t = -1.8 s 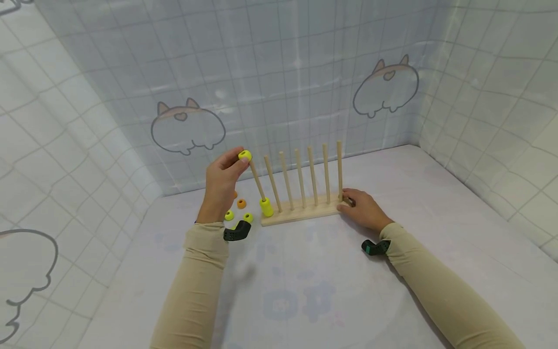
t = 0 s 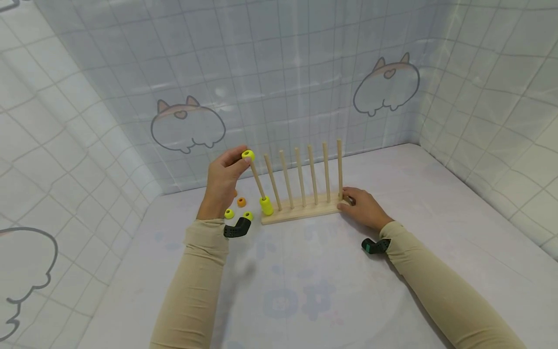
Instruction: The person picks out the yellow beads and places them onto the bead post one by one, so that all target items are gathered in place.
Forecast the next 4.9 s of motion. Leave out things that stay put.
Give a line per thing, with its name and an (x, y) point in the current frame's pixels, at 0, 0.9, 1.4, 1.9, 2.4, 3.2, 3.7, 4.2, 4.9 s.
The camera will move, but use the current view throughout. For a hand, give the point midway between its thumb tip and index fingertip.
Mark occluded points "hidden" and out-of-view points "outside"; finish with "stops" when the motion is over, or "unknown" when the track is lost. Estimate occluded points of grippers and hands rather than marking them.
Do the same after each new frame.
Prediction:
yellow bead: (248, 155) (264, 196) stops
left hand: (241, 152) (236, 158) (225, 181) (222, 203) (219, 212) (221, 223) (224, 225) (225, 227) (227, 230)

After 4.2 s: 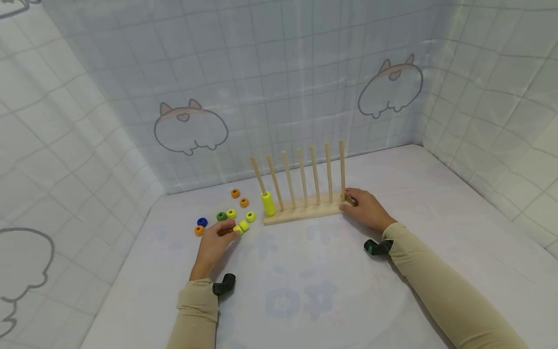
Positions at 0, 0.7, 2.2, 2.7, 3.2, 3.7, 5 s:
yellow bead: (238, 230) (240, 233) (232, 226) (232, 224) (235, 224) (237, 224) (240, 216)
left hand: (228, 229) (230, 232) (224, 223) (223, 220) (224, 220) (227, 221) (231, 215)

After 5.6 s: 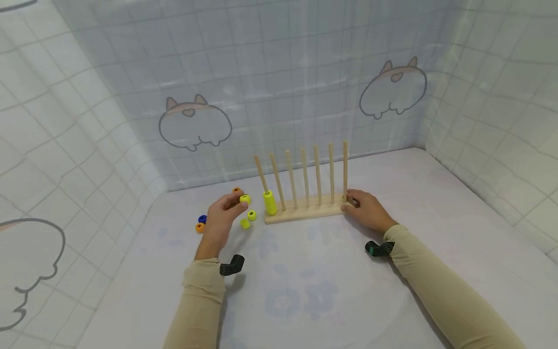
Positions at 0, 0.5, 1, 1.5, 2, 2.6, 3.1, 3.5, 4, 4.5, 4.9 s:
yellow bead: (245, 200) (246, 196) (246, 190) (247, 188) (249, 182) (248, 177) (247, 171) (248, 167) (246, 159) (247, 154) (249, 151)
left hand: (237, 198) (238, 194) (238, 190) (240, 186) (242, 182) (241, 177) (240, 171) (240, 165) (239, 158) (239, 152) (241, 150)

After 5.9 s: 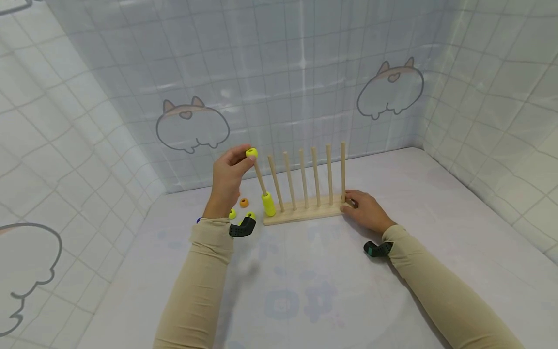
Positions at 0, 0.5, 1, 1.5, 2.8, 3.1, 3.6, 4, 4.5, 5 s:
yellow bead: (252, 153) (253, 155) (254, 156) (253, 156) (255, 159) (255, 160) (265, 190) stops
left hand: (244, 151) (245, 154) (246, 155) (246, 155) (248, 156) (248, 156) (248, 156) (239, 168) (228, 195) (226, 211)

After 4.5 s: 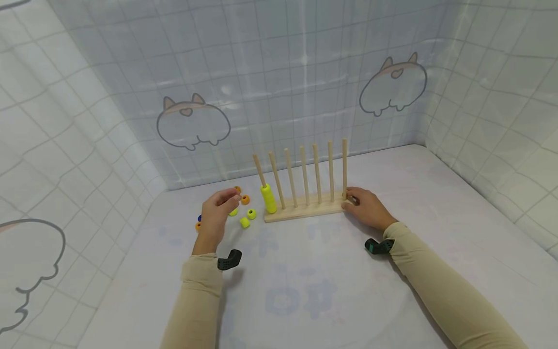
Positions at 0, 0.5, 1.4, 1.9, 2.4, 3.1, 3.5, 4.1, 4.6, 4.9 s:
left hand: (229, 193) (227, 209) (232, 217) (236, 220) (236, 222) (235, 217) (234, 214) (232, 211) stops

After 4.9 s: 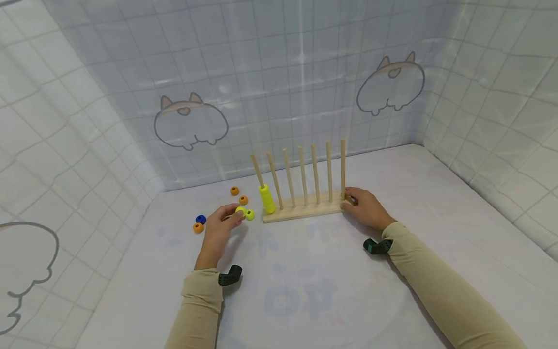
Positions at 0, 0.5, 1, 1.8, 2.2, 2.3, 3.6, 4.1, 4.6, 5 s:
yellow bead: (241, 211) (242, 210) (241, 209) (242, 207) (245, 202) (245, 200) (245, 184) (243, 176) (242, 164) (242, 157)
left hand: (232, 209) (233, 208) (232, 207) (232, 206) (236, 201) (237, 199) (238, 182) (235, 174) (233, 163) (233, 155)

